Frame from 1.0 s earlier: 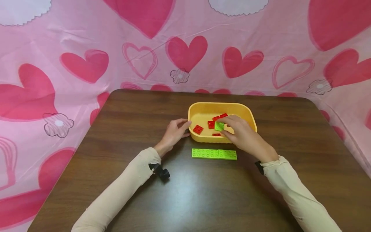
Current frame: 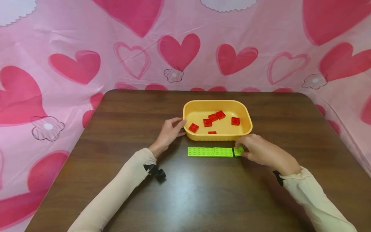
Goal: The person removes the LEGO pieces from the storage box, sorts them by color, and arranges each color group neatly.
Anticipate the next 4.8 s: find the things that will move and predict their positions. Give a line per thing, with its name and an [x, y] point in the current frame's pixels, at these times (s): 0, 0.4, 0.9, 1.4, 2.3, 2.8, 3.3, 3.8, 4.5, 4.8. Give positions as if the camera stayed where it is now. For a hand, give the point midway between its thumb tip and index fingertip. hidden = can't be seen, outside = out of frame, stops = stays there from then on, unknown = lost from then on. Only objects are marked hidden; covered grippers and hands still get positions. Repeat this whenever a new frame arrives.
red square LEGO plate: [235, 121] [235, 121] [235, 121] [235, 121] [235, 126] [235, 128] [230, 123] [222, 125] [198, 154] [194, 164]
right hand: [240, 155] [240, 157] [237, 155] [241, 130] [230, 126] [233, 130] [228, 125] [222, 128] [198, 159] [194, 167]

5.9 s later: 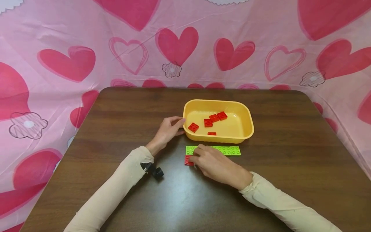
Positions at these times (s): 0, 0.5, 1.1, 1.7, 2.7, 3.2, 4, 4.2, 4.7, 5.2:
red square LEGO plate: [222, 116] [222, 116] [222, 116] [222, 117] [224, 123] [221, 123] [218, 122] [214, 129] [200, 161] [201, 162]
right hand: [193, 165] [194, 155] [221, 117] [221, 119] [222, 124] [220, 122] [216, 123] [211, 132] [198, 162] [200, 161]

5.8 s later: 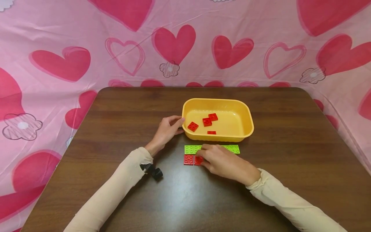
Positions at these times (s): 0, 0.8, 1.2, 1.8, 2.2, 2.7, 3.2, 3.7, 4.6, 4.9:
red square LEGO plate: [212, 132] [212, 132] [212, 132] [215, 134] [217, 133] [218, 133] [218, 133] [216, 131] [209, 162] [207, 161]
right hand: [198, 163] [211, 132] [212, 130] [213, 134] [217, 134] [217, 134] [217, 134] [216, 133] [207, 166] [207, 164]

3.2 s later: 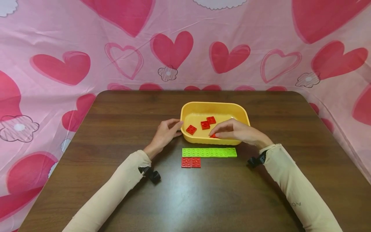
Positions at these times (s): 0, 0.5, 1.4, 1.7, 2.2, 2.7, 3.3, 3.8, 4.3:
red square LEGO plate: [214, 136] [213, 134] [206, 165] [204, 163] stops
right hand: [213, 137] [213, 136] [204, 168] [204, 166] [208, 168] [206, 168] [212, 148] [219, 131] [214, 127]

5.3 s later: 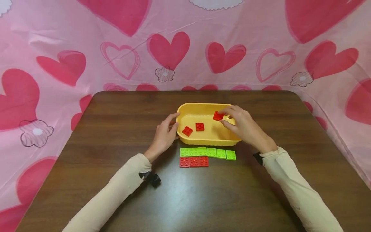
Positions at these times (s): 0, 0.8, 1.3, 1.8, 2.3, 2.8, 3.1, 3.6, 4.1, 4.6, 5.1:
red square LEGO plate: [219, 116] [215, 165] [213, 162] stops
red square LEGO plate: [200, 127] [200, 127] [200, 127] [200, 127] [200, 127] [200, 127] [200, 127] [200, 127] [197, 128] [201, 133] [203, 135]
right hand: [220, 120] [216, 167] [214, 165] [213, 163] [216, 159] [216, 146] [214, 137] [202, 126] [200, 129] [202, 132] [203, 131]

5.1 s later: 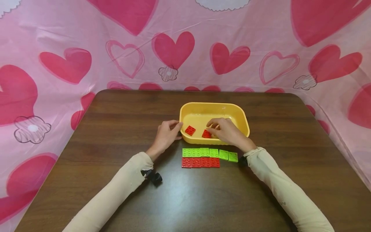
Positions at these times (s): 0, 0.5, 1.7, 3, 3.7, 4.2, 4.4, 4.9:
red square LEGO plate: [207, 134] [209, 133] [220, 157] [224, 165] stops
red square LEGO plate: [190, 131] [190, 131] [190, 131] [190, 131] [189, 131] [199, 132] [200, 130] [213, 125]
right hand: [207, 131] [210, 135] [222, 161] [216, 146] [187, 133] [195, 135] [195, 132] [210, 121]

